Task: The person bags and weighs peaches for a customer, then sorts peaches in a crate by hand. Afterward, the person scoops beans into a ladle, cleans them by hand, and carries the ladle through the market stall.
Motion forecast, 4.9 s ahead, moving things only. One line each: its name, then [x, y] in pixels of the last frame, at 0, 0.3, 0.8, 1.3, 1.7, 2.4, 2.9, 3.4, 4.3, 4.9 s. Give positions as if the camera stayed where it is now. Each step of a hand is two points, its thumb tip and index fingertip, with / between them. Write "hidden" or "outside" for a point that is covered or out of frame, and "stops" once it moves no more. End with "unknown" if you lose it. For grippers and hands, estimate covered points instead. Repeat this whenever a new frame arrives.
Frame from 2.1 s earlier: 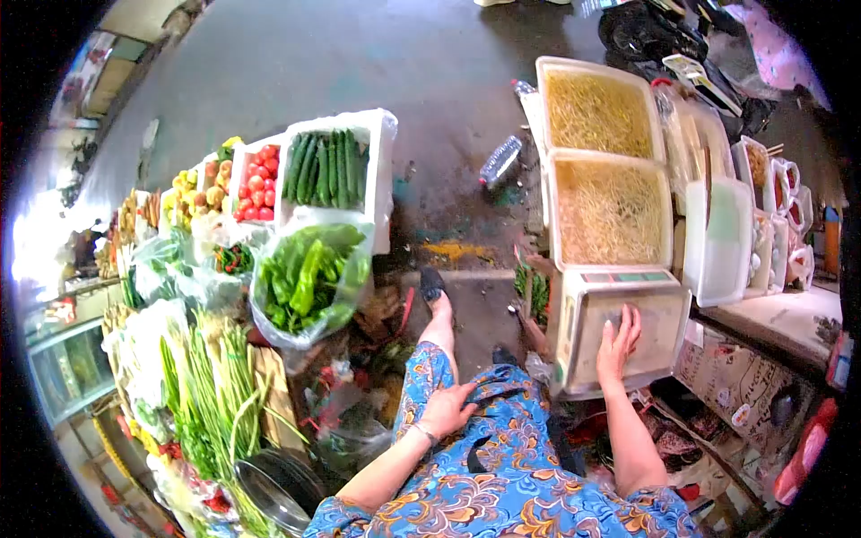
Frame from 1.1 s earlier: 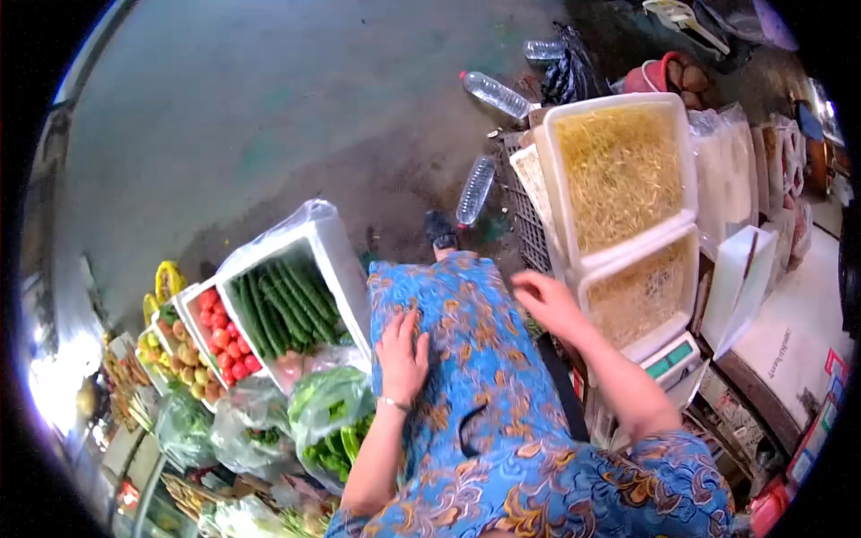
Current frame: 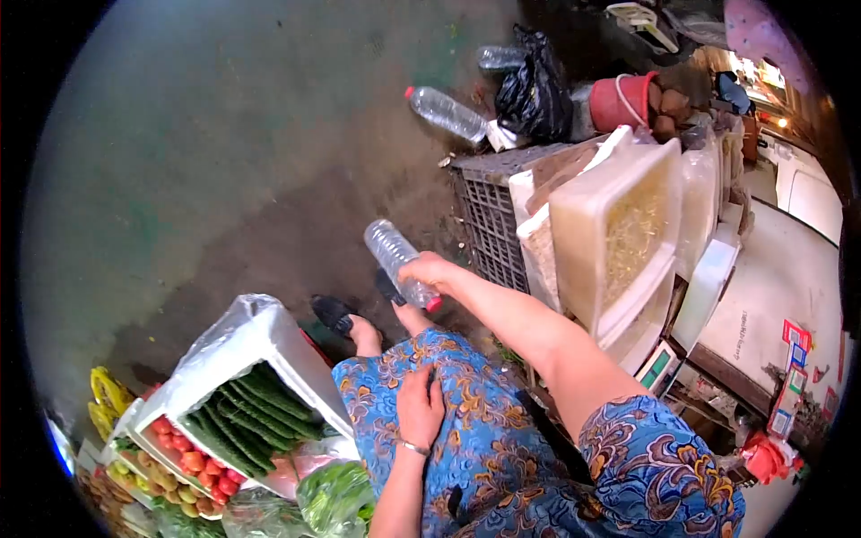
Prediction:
clear water bottle with red cap: [400, 262] [375, 210] [494, 91] [505, 107] stops
clear water bottle with red cap: [448, 114] [448, 114] [448, 114] [448, 114] [448, 114] [473, 99] [497, 121] stops
clear water bottle with red cap: [500, 58] [500, 58] [500, 58] [500, 58] [500, 58] [500, 58] [500, 58] [457, 55] [517, 82] [538, 94]
left hand: [435, 384]/[430, 367] [400, 405]/[391, 388] [408, 297]/[400, 282] [481, 142]/[479, 133] [469, 152]/[468, 141] [469, 139]/[468, 129] [468, 118]/[468, 106] [461, 77]/[457, 70] [468, 124]/[467, 113] [348, 249]/[356, 226]
right hand: [400, 278]/[402, 276] [391, 232]/[396, 213] [510, 93]/[513, 87] [537, 136]/[529, 125] [440, 116]/[446, 85] [492, 101]/[482, 83] [514, 58]/[503, 38] [451, 56]/[447, 29] [520, 83]/[512, 72] [740, 135]/[729, 103]

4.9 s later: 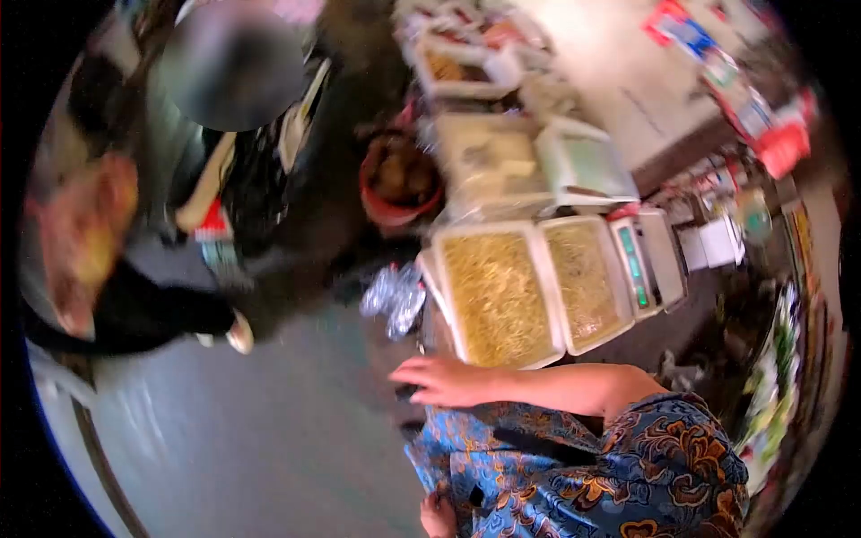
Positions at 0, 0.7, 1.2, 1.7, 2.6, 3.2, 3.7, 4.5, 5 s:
pink plastic bag of peaches: [89, 229] [89, 229] [89, 229] [235, 438] [517, 465] [657, 325] [655, 272] [678, 271] [682, 271]
thin pink plastic bag: hidden [800, 160] [754, 133] [737, 170] [710, 375] [734, 320] [710, 303] [720, 305] [744, 317]
left hand: [444, 498]/[439, 491] [443, 474]/[437, 467] [545, 467]/[531, 458] unknown
right hand: [416, 399]/[394, 375] [779, 179]/[776, 180] [748, 132]/[748, 127] [711, 181]/[711, 177] [695, 467]/[681, 450] [728, 304]/[722, 300] [703, 279]/[703, 276] [727, 278]/[728, 276] [748, 297]/[743, 289]

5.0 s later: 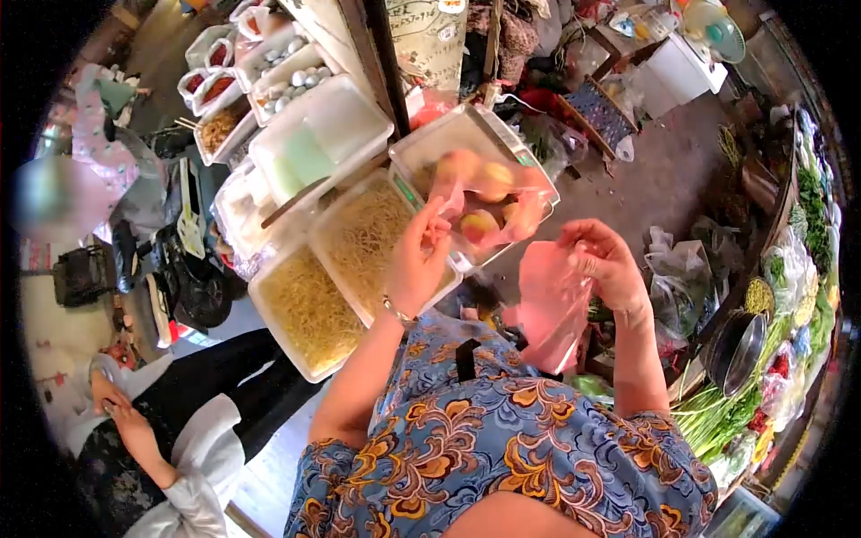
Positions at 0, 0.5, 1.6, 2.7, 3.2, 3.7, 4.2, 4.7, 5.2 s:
thin pink plastic bag: [554, 303] [466, 275] [346, 301] [306, 365] [319, 378] [305, 386] [308, 376] [331, 336] [368, 344]
left hand: [447, 240]/[441, 204] [431, 292]/[436, 277] [307, 332]/[313, 323] [321, 399]/[314, 357] [303, 406]/[311, 373] [290, 419]/[294, 390] [296, 411]/[297, 389] [356, 356]/[358, 347] [295, 365]/[300, 370]
right hand: [572, 253]/[566, 230] [468, 216]/[457, 193] [376, 286]/[348, 264] [369, 413]/[345, 400] [352, 360]/[353, 357] [334, 349]/[328, 345] [352, 342]/[353, 344] [362, 358]/[359, 346] [442, 305]/[449, 296]

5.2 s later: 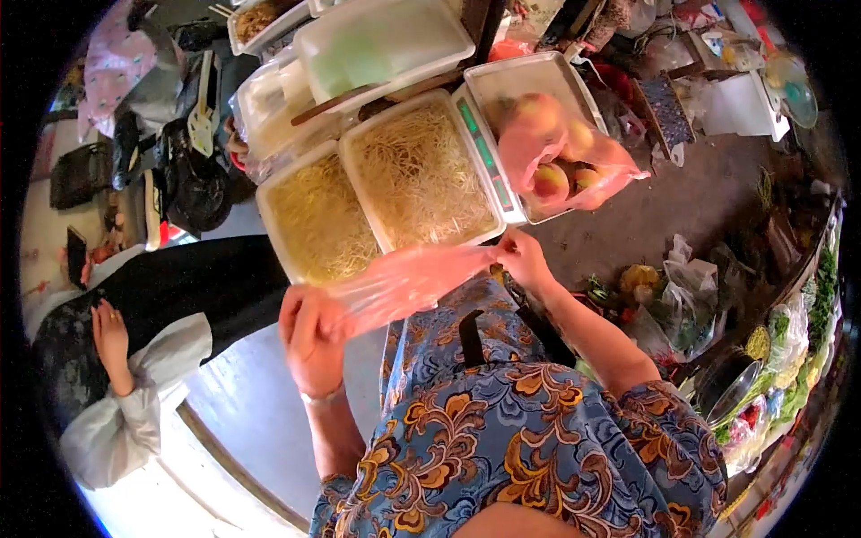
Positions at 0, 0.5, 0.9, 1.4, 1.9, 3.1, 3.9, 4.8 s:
pink plastic bag of peaches: [561, 155] [561, 155] [560, 155] [555, 155] [573, 159] [527, 167] [534, 151] [555, 192]
thin pink plastic bag: [404, 282] [426, 285] [459, 292] [446, 271] [444, 170] [510, 193] [520, 164] [612, 183]
left hand: [316, 298]/[321, 306] [337, 285]/[338, 275] [398, 287]/[396, 286] [383, 273]/[398, 270] [444, 156]/[455, 151] [492, 136]/[500, 138] [498, 215]/[494, 214] [596, 123]/[592, 116]
right hand: [486, 253]/[495, 245] [486, 261]/[488, 250] [608, 196]/[623, 180] [543, 166]/[548, 161] [686, 166]/[675, 165] [595, 178]/[601, 181] [628, 92]/[632, 107] [682, 183]/[685, 194]

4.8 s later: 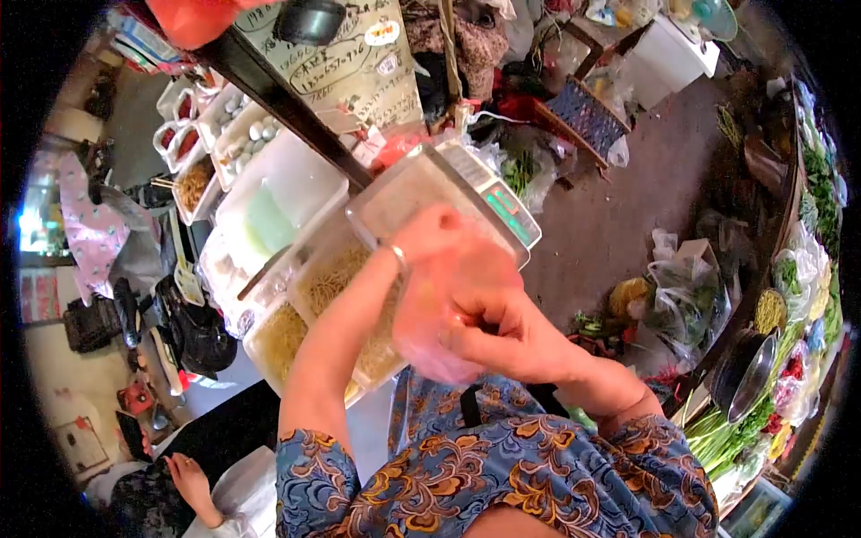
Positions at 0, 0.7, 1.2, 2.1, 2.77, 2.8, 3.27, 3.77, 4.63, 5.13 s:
pink plastic bag of peaches: [455, 296] [448, 253] [461, 253] [432, 235] [385, 330] [374, 339] [322, 381] [279, 417] [253, 416] [224, 460]
thin pink plastic bag: [447, 312] [453, 266] [469, 263] [429, 244] [385, 330] [374, 339] [322, 381] [279, 417] [255, 417] [224, 460]
left hand: [455, 223]/[454, 213] [427, 259]/[444, 252] [454, 252]/[457, 240] [366, 244]/[371, 214] [386, 351]/[393, 341] [382, 363]/[385, 346] [298, 460]/[285, 424] [237, 473]/[231, 465] [213, 482]/[207, 472] [185, 483]/[176, 479]
right hand: [449, 337]/[462, 343] [447, 266]/[445, 256] [532, 239]/[527, 246] [524, 236]/[507, 233] [426, 313]/[411, 297] [413, 333]/[400, 320] [351, 455]/[311, 427] [419, 415]/[401, 403] [380, 439]/[370, 427] [352, 441]/[345, 432]

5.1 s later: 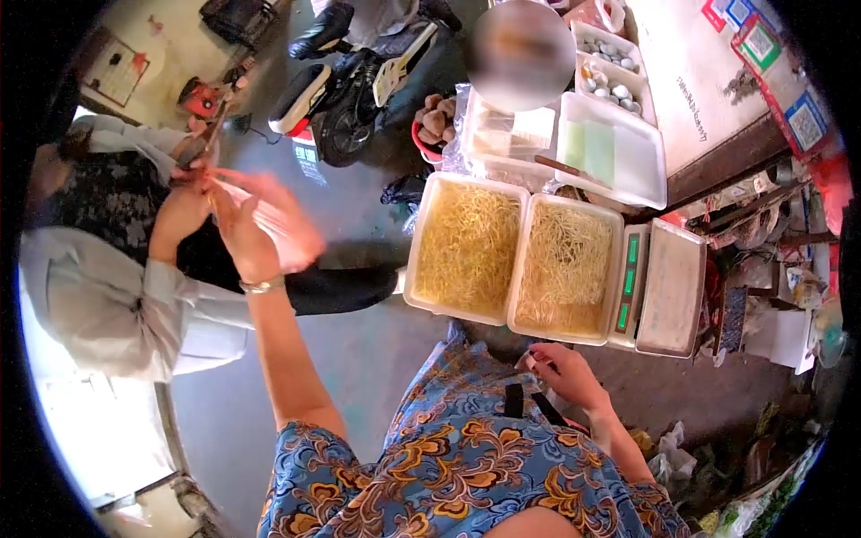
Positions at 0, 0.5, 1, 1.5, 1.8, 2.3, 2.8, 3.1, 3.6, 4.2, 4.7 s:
pink plastic bag of peaches: [280, 229] [163, 108] [163, 108] hidden hidden hidden hidden hidden hidden hidden hidden
thin pink plastic bag: [280, 229] [163, 108] [163, 108] hidden hidden hidden hidden hidden hidden hidden hidden
left hand: [254, 199]/[243, 182] [400, 393]/[395, 378] [399, 443]/[393, 433] [353, 475]/[350, 466] [365, 472]/[365, 467] [349, 448]/[349, 444] [376, 459]/[379, 456] [368, 482]/[370, 478] [361, 503]/[365, 501] [350, 510]/[361, 508] [349, 520]/[363, 516]
right hand: [540, 364]/[537, 351] [531, 361]/[524, 346] [476, 359]/[468, 350] [353, 390]/[344, 383] [341, 384]/[335, 381] [287, 316]/[291, 311] [253, 381]/[255, 381] [255, 414]/[259, 410] [245, 451]/[249, 447] outside outside

